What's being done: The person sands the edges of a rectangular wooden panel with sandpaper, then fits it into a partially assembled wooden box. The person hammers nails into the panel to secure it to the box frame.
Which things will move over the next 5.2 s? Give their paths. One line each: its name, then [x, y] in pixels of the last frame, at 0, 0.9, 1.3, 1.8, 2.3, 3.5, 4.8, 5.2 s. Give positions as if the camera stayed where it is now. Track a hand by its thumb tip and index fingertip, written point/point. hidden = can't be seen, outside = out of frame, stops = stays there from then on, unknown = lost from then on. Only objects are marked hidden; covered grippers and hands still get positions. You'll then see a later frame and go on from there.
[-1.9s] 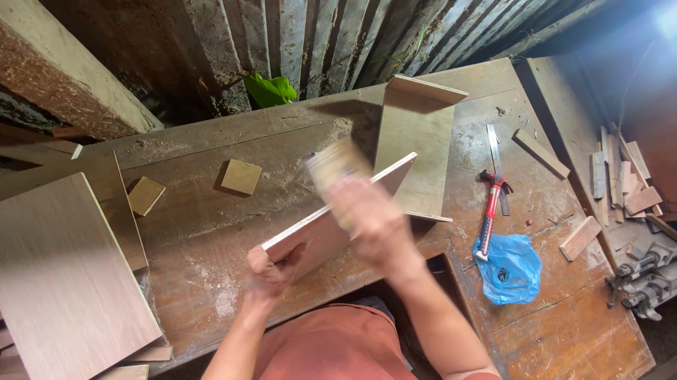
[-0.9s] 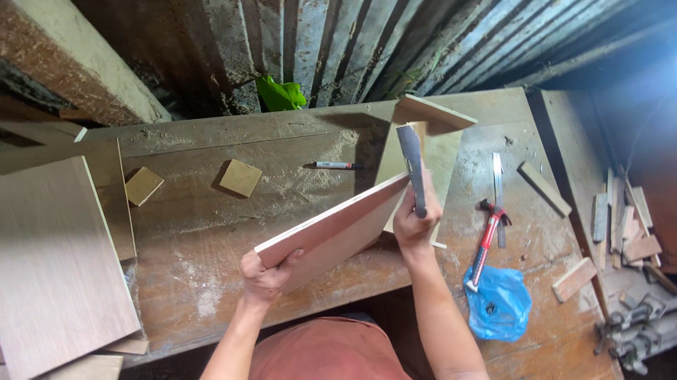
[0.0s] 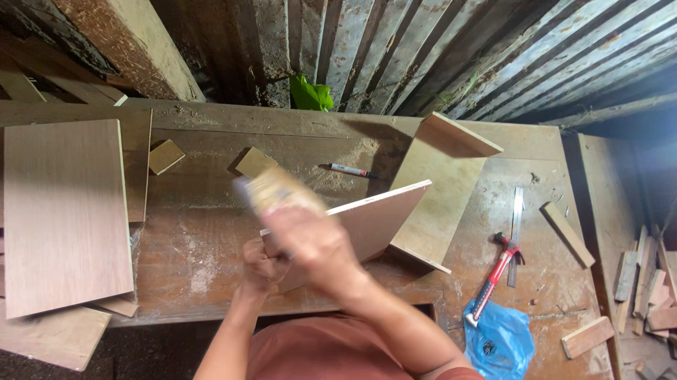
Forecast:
rectangular reddish plywood panel: [360, 227] [369, 235] [366, 230] [348, 225] [316, 234] [309, 235] [327, 246] [344, 248]
folded dark sandpaper with tan backing: [277, 201] [280, 215] [263, 204] [174, 269] [398, 189] [453, 237] [453, 258] [453, 258]
left hand: [285, 243]/[281, 230] [303, 253]/[301, 246] [296, 257]/[295, 243] [290, 247]/[295, 241] [286, 213]/[281, 207] [292, 180]/[286, 179] [312, 185]/[285, 183] [326, 189]/[302, 189]
right hand: [288, 244]/[271, 214] [284, 253]/[270, 224] [291, 240]/[278, 213] [202, 294]/[179, 269] [395, 217]/[387, 220] [454, 243]/[490, 244] [376, 278]/[380, 288] [393, 271]/[392, 280]

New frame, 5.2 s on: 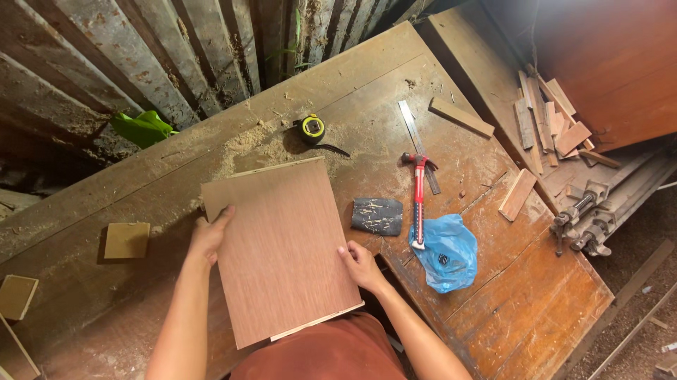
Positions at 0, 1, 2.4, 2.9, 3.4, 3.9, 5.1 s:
left hand: [233, 205]/[213, 214] [240, 194]/[200, 197] [248, 165]/[241, 174] [247, 165]/[239, 175] [245, 166]/[239, 174] [237, 192]/[206, 182] [273, 336]/[242, 305]
right hand: [340, 247]/[345, 255] [330, 152]/[325, 153] [327, 159]/[325, 147] [329, 161]/[327, 149] [327, 160]/[324, 148] [329, 201]/[327, 199] [366, 284]/[353, 286]

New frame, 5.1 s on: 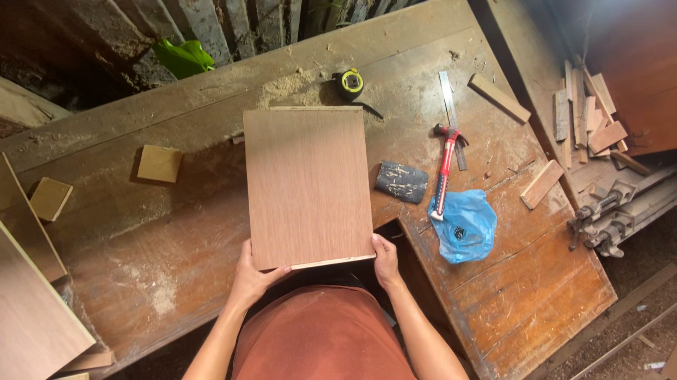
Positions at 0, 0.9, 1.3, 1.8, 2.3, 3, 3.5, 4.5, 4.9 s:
rectangular reddish plywood panel: [309, 187] [307, 186] [309, 185] [310, 187] [310, 185] [310, 187] [312, 186] [294, 182] [280, 211]
partially assembled U-shaped wooden box frame: [322, 185] [322, 185] [322, 185] [322, 185] [322, 185] [322, 185] [322, 185] [318, 158] [307, 181]
left hand: [289, 268]/[261, 238] [289, 268]/[261, 236] [288, 267]/[261, 234] [288, 268]/[261, 235] [286, 266]/[261, 236] [289, 263]/[266, 235] [268, 209]/[254, 204] [253, 194]/[249, 184] [235, 215]/[233, 204]
right hand: [376, 237]/[363, 238] [372, 245]/[369, 253] [378, 243]/[370, 253] [376, 246]/[368, 255] [374, 247]/[367, 254] [368, 234]/[369, 242] [365, 190]/[365, 198] [352, 182]/[360, 175] [348, 195]/[356, 181]

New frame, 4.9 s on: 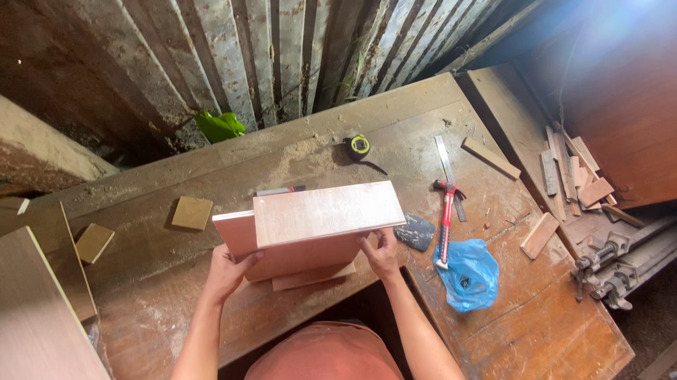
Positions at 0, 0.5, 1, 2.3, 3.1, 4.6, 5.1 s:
rectangular reddish plywood panel: [299, 253] [310, 267] [311, 279] [325, 272] stops
partially assembled U-shaped wooden box frame: [324, 227] [336, 254] [333, 246] [334, 239] stops
left hand: [260, 257]/[259, 247] [262, 264]/[251, 248] [286, 289]/[237, 256] [278, 286]/[253, 279] [277, 292]/[262, 278] [281, 291]/[273, 273] [282, 294]/[272, 276]
right hand: [359, 239]/[366, 226] [369, 252]/[377, 235] [371, 246]/[372, 235] [400, 253]/[390, 225] [399, 252]/[402, 233] [420, 247]/[409, 228] [418, 244]/[400, 239]

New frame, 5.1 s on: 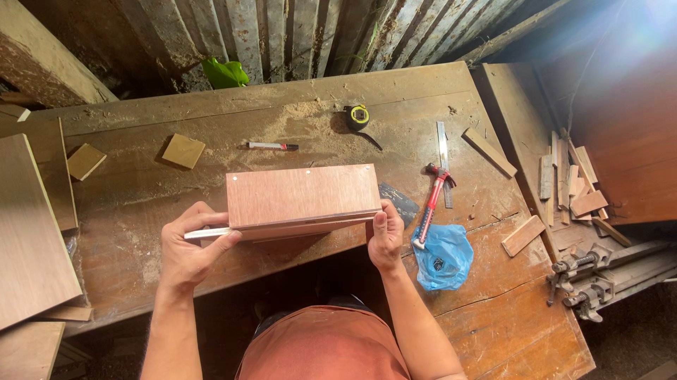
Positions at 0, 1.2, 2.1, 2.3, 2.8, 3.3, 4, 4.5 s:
left hand: [239, 237]/[232, 218] [241, 239]/[234, 229] [237, 240]/[231, 229] [238, 239]/[231, 230] [240, 236]/[232, 229] [242, 235]/[235, 227] [242, 235]/[231, 226] [236, 237]/[215, 217]
right hand: [381, 215]/[367, 210] [368, 218]/[379, 196] [372, 219]/[374, 203] [372, 218]/[374, 202] [375, 215]/[376, 202] [376, 213]/[377, 201] [371, 220]/[377, 198] [375, 217]/[384, 195]

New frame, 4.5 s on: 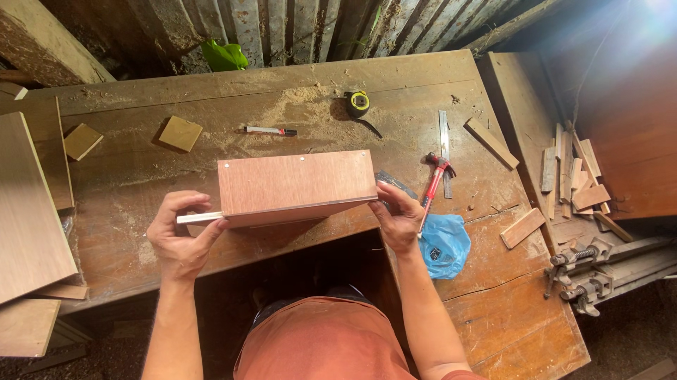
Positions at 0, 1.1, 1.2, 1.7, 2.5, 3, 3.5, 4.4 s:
left hand: [228, 221]/[208, 201] [229, 215]/[226, 210] [228, 215]/[227, 210] [233, 214]/[223, 184] [244, 222]/[233, 190] [243, 219]/[231, 185] [240, 216]/[221, 182] [247, 233]/[228, 214]
right hand: [371, 205]/[380, 183] [370, 203]/[378, 193] [371, 202]/[377, 193] [372, 200]/[379, 191] [375, 201]/[380, 191] [376, 200]/[381, 191] [375, 201]/[382, 189] [330, 217]/[331, 208]

